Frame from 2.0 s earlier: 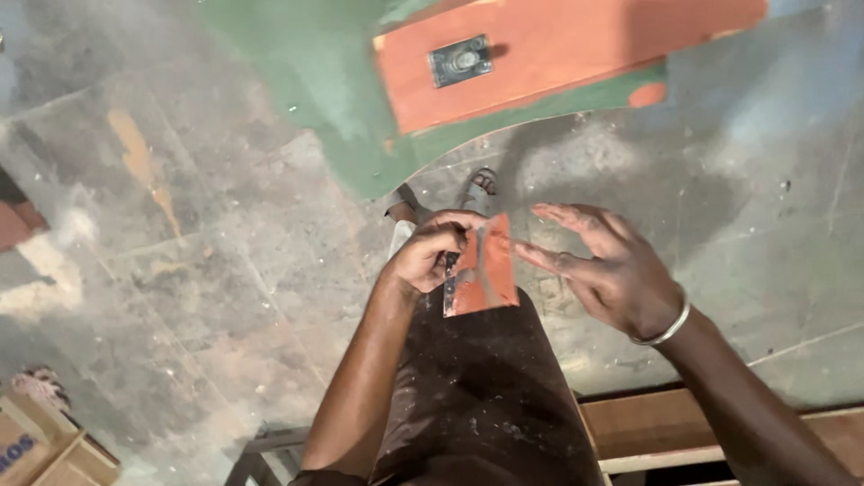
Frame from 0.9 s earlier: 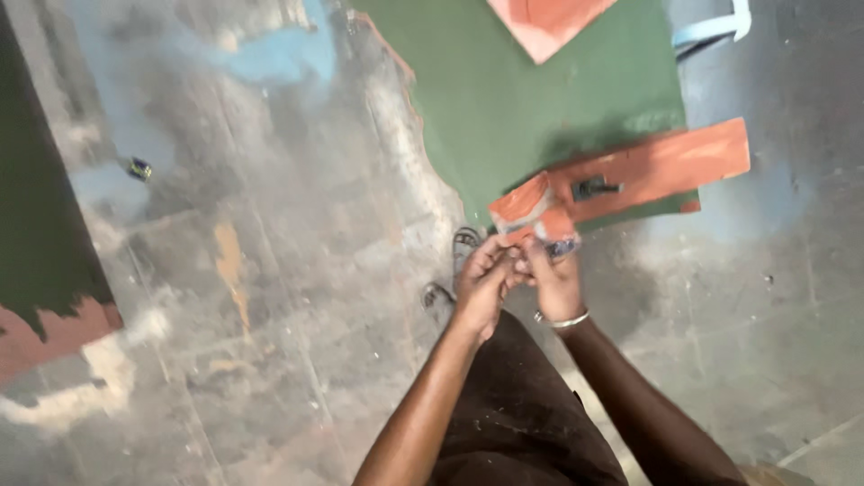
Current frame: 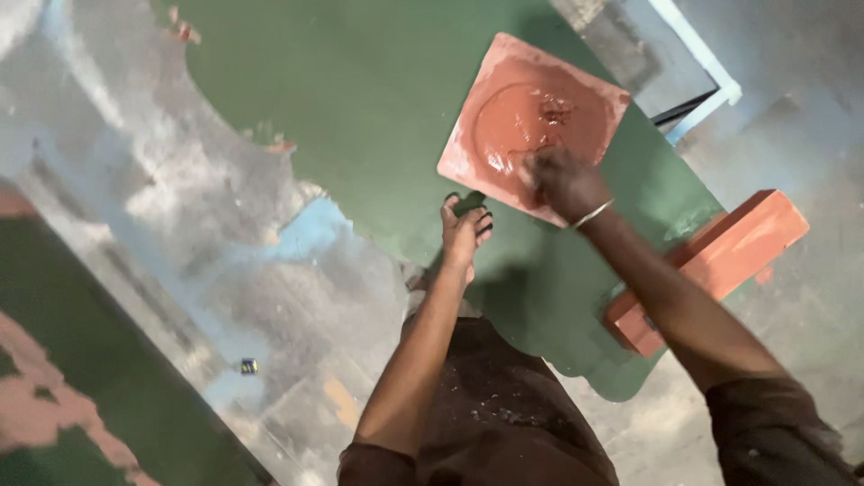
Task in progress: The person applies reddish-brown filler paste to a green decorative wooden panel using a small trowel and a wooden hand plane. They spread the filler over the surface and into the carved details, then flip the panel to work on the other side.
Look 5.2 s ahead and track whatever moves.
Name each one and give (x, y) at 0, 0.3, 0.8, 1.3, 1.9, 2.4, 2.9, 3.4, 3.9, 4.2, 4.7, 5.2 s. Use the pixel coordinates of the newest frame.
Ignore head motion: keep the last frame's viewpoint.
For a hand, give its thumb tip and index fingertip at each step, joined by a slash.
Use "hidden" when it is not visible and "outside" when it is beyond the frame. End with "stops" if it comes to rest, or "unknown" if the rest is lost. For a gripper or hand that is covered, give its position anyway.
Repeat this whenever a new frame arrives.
small flat filler scraper: (537, 173) (515, 177) (605, 251) (616, 269) (560, 301) (516, 337) (494, 344) (491, 319) (552, 372) (619, 381) (612, 368) (625, 376)
square board holding reddish filler: (535, 127) (533, 141) (532, 128) (555, 91) (561, 85) stops
left hand: (478, 211)/(458, 196) (464, 183)/(446, 181) (454, 153)/(442, 155) (478, 117)/(463, 109) (496, 194)/(506, 173) (499, 254)/(525, 244) (522, 274)/(550, 266) (522, 270)/(552, 261) (548, 291)/(575, 278) stops
right hand: (541, 193)/(533, 174) (520, 200)/(515, 181) (608, 276)/(619, 244) (606, 275)/(622, 270) (554, 320)/(571, 301) (505, 355)/(523, 336) (494, 357)/(510, 344) (492, 327)/(505, 312) (549, 389)/(561, 366) (614, 396)/(629, 376) (603, 382)/(615, 360) (624, 391)/(636, 375)

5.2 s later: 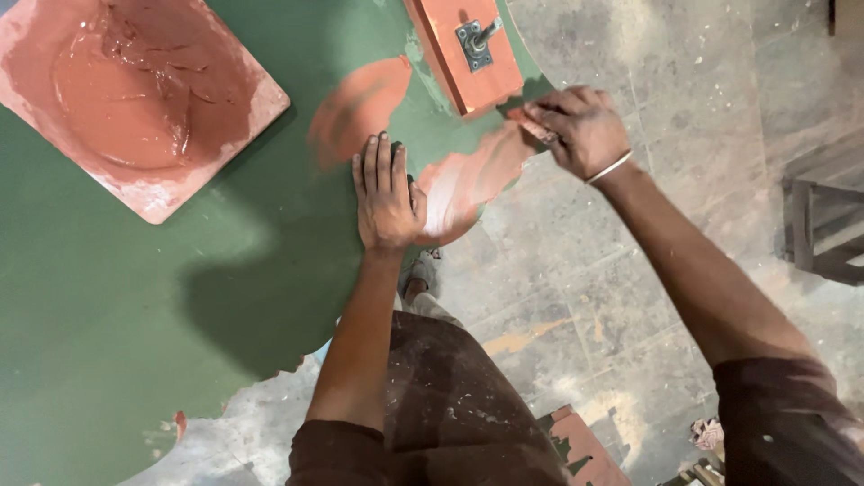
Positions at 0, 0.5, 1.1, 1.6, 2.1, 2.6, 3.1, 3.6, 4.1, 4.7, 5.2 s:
small flat filler scraper: (531, 126) (553, 95) (529, 125) (479, 197) (328, 285) (346, 265) (287, 341) (201, 395) (224, 352) (145, 279) (167, 246)
left hand: (413, 185)/(399, 148) (412, 183)/(396, 145) (411, 183)/(396, 147) (401, 195)/(388, 153) (206, 307)/(173, 281) (208, 317)/(177, 289) (195, 318)/(165, 290) (107, 344)/(74, 314) (106, 345)/(76, 314) (81, 291)/(46, 257) (57, 300)/(22, 264)
right hand: (547, 132)/(532, 113) (561, 102)/(552, 83) (534, 124)/(528, 108) (506, 212)/(486, 193) (358, 296)/(321, 285) (365, 282)/(338, 259) (312, 354)/(286, 340) (222, 404)/(194, 386) (236, 368)/(243, 344) (173, 299)/(136, 273) (170, 264)/(170, 247)

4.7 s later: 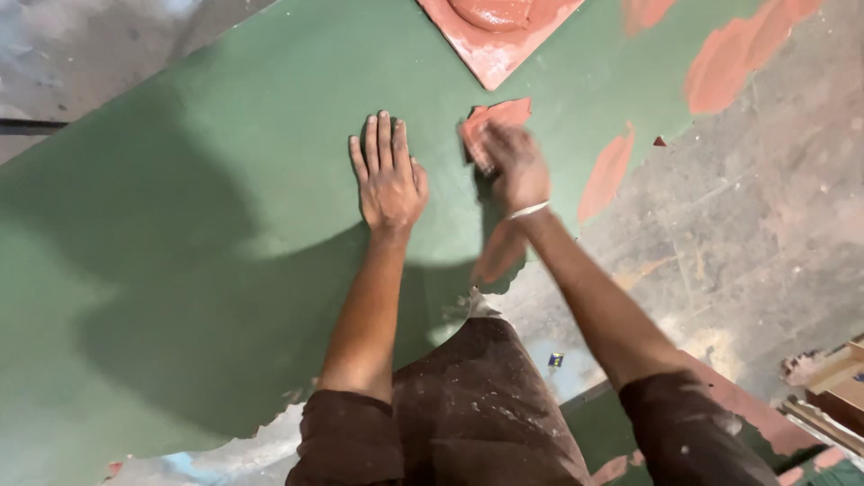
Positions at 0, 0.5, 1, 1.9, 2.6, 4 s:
small flat filler scraper: (478, 144) (477, 121) outside (525, 15) (505, 113) (404, 325)
left hand: (410, 164)/(394, 126) (404, 167)/(391, 126) (420, 162)/(391, 122) (418, 164)/(390, 125) (373, 181)/(352, 142) (275, 309)/(254, 278)
right hand: (497, 165)/(476, 136) (478, 139)/(478, 123) outside (552, 22)/(532, 1) (528, 120)/(501, 108) (423, 331)/(398, 313)

